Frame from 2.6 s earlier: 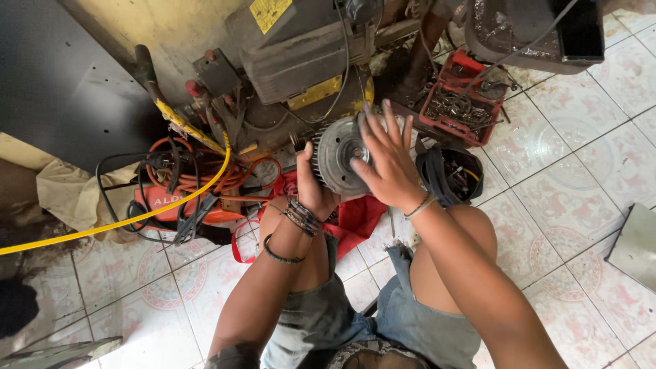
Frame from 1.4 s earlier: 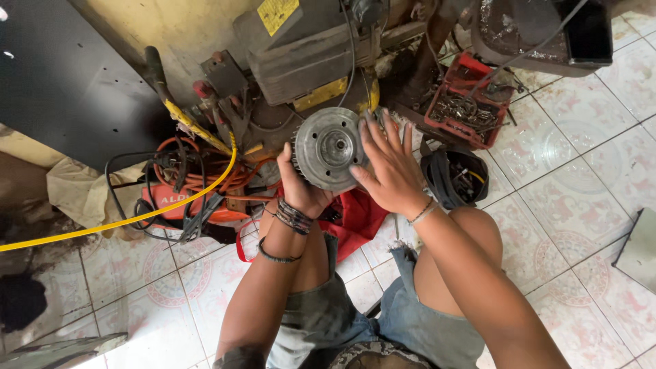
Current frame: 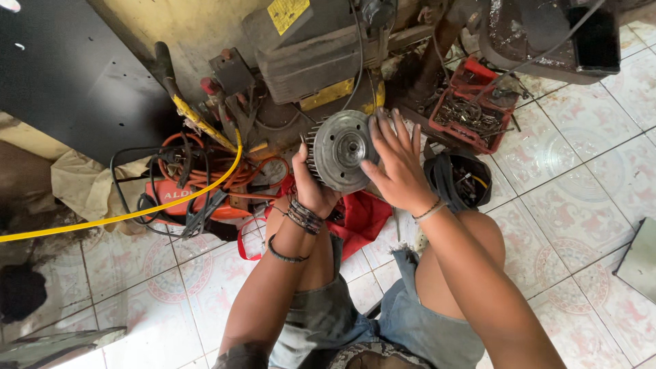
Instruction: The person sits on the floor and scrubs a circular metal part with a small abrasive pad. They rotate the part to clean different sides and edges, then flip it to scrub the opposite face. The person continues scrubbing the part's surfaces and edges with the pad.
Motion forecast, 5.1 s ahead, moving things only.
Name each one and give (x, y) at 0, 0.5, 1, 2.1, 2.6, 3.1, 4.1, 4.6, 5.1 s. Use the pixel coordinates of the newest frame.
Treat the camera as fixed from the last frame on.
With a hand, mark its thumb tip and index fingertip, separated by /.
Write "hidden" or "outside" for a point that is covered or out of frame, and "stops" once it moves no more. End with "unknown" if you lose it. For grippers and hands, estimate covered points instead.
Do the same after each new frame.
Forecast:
round finned metal part: (343, 151) (337, 148) (340, 150) (322, 141) (316, 138) (318, 139) (319, 140) (321, 141) (327, 144)
small dark abrasive pad: (371, 138) (376, 139) (372, 138) (372, 146) (364, 149) (360, 151) (352, 156) (355, 159) (347, 162)
left hand: (301, 139)/(339, 138) (294, 139)/(339, 137) (301, 140)/(335, 136) (279, 135)/(326, 131) (271, 141)/(321, 130) (272, 140)/(322, 131) (273, 140)/(318, 128) (273, 141)/(323, 133) (282, 138)/(332, 131)
right hand: (360, 160)/(368, 122) (367, 168)/(369, 132) (364, 161)/(369, 124) (359, 181)/(359, 144) (351, 187)/(346, 155) (347, 186)/(342, 148) (336, 212)/(323, 178) (342, 198)/(328, 167) (335, 206)/(322, 172)

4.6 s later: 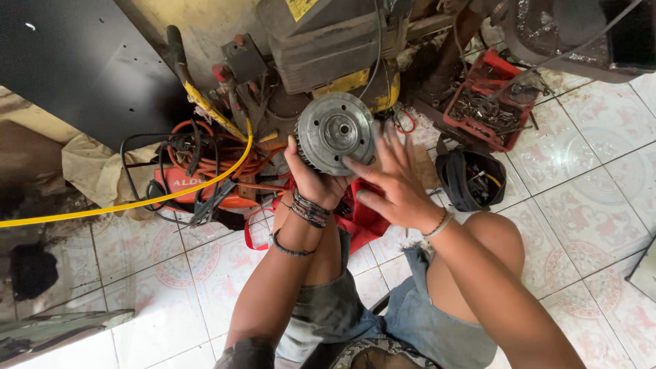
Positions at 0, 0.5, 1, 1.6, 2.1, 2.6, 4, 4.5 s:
round finned metal part: (335, 134) (341, 137) (362, 147) (370, 153) (371, 151) (367, 146) (369, 156) (369, 151)
small dark abrasive pad: (371, 154) (362, 157) (373, 127) (386, 128) (386, 125) (390, 129) (385, 130) (373, 145)
left hand: (286, 132)/(337, 126) (296, 129)/(347, 123) (327, 138)/(368, 132) (333, 142)/(374, 142) (336, 135)/(375, 139) (333, 129)/(365, 134) (334, 137)/(375, 146) (332, 138)/(373, 144)
right hand: (355, 194)/(343, 162) (347, 202)/(336, 166) (357, 158)/(353, 116) (373, 152)/(368, 114) (368, 155)/(368, 113) (378, 145)/(392, 109) (382, 165)/(369, 125) (364, 166)/(370, 131)

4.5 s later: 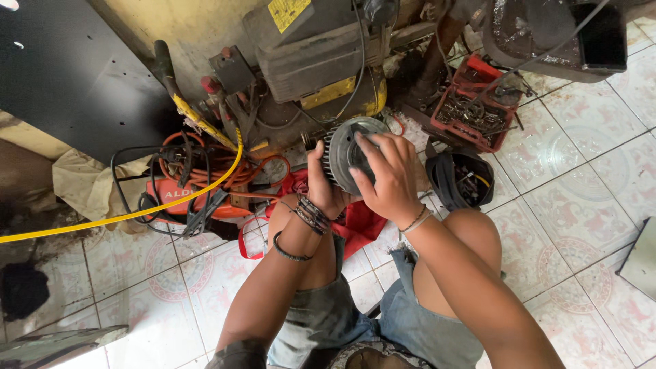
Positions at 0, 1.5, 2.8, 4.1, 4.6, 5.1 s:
left hand: (319, 144)/(360, 149) (319, 135)/(355, 141) (319, 139)/(359, 148) (322, 138)/(359, 146) (320, 133)/(351, 134) (325, 138)/(356, 145)
right hand: (349, 171)/(355, 136) (342, 179)/(340, 144) (349, 156)/(359, 122) (350, 158)/(355, 126) (342, 174)/(346, 135) (351, 159)/(357, 126)

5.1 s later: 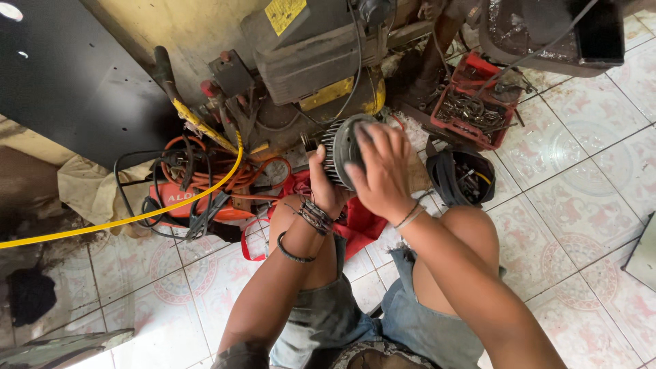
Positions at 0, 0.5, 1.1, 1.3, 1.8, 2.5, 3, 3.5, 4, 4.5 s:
small dark abrasive pad: (354, 145) (356, 143) (345, 156) (354, 151) (351, 155) (364, 144) (336, 179) (354, 161) (348, 166) (333, 187)
left hand: (323, 140)/(355, 146) (317, 137)/(348, 140) (314, 140)/(341, 140) (318, 139)/(346, 141) (315, 141)/(354, 144) (320, 141)/(361, 152) (323, 138)/(353, 147) (325, 142)/(364, 155) (323, 144)/(363, 158) (316, 138)/(356, 149)
right hand: (349, 160)/(354, 126) (348, 159)/(353, 126) (336, 177)/(342, 137) (348, 163)/(351, 130) (345, 170)/(345, 134) (353, 160)/(359, 126) (333, 206)/(329, 166) (348, 172)/(348, 137) (345, 181)/(341, 146) (337, 217)/(325, 183)

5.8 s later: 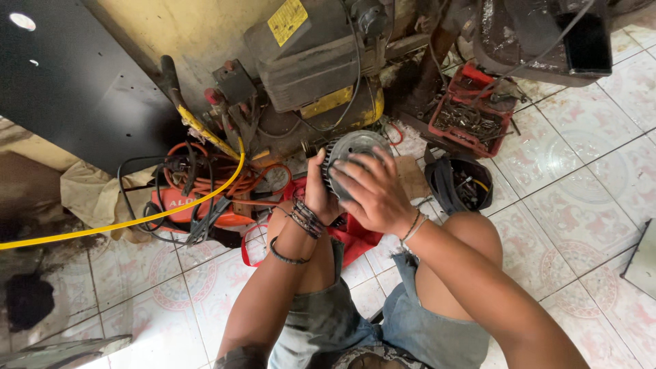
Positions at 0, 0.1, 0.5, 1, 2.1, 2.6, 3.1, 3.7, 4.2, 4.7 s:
round finned metal part: (358, 166) (353, 162) (350, 158) (355, 155) (349, 153) (355, 160) (364, 174) (351, 159) (353, 162) (346, 154)
small dark abrasive pad: (340, 186) (362, 148) (358, 143) (340, 168) (357, 145) (397, 137) (395, 144) (412, 134) (364, 140) (326, 160)
left hand: (323, 144)/(356, 152) (320, 145)/(359, 156) (320, 148)/(354, 152) (320, 140)/(345, 146) (314, 149)/(347, 149) (312, 154)/(356, 147) (322, 152)/(365, 155) (304, 148)/(343, 143) (314, 145)/(352, 144) (305, 144)/(342, 139)
right hand: (339, 201)/(331, 173) (356, 159)/(356, 134) (353, 156)/(359, 128) (329, 186)/(333, 149) (348, 155)/(354, 123) (389, 137)/(394, 129) (383, 137)/(386, 137) (407, 125)/(406, 123) (361, 142)/(360, 134) (316, 197)/(319, 152)

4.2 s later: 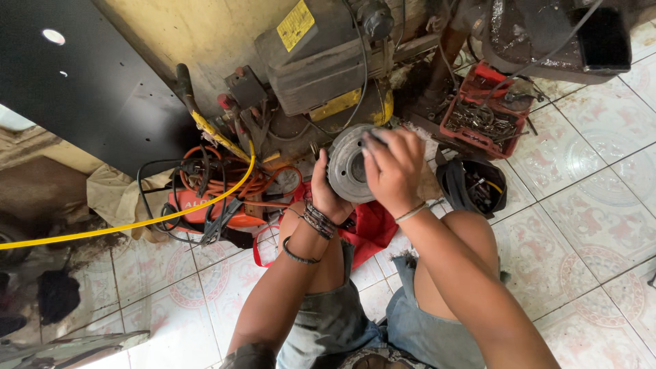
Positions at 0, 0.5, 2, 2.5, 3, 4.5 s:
round finned metal part: (360, 164) (353, 157) (356, 158) (354, 156) (355, 157) (347, 155)
small dark abrasive pad: (369, 142) (331, 162) hidden hidden hidden (379, 166)
left hand: (321, 148)/(359, 146) (311, 147)/(348, 142) (319, 140)/(349, 136) (318, 142)/(350, 143) (316, 139)/(351, 139) (304, 144)/(344, 141)
right hand: (365, 144)/(365, 136) (322, 199)/(325, 155) (331, 177)/(346, 137) (326, 193)/(332, 155) (327, 207)/(329, 164) (370, 162)/(366, 158)

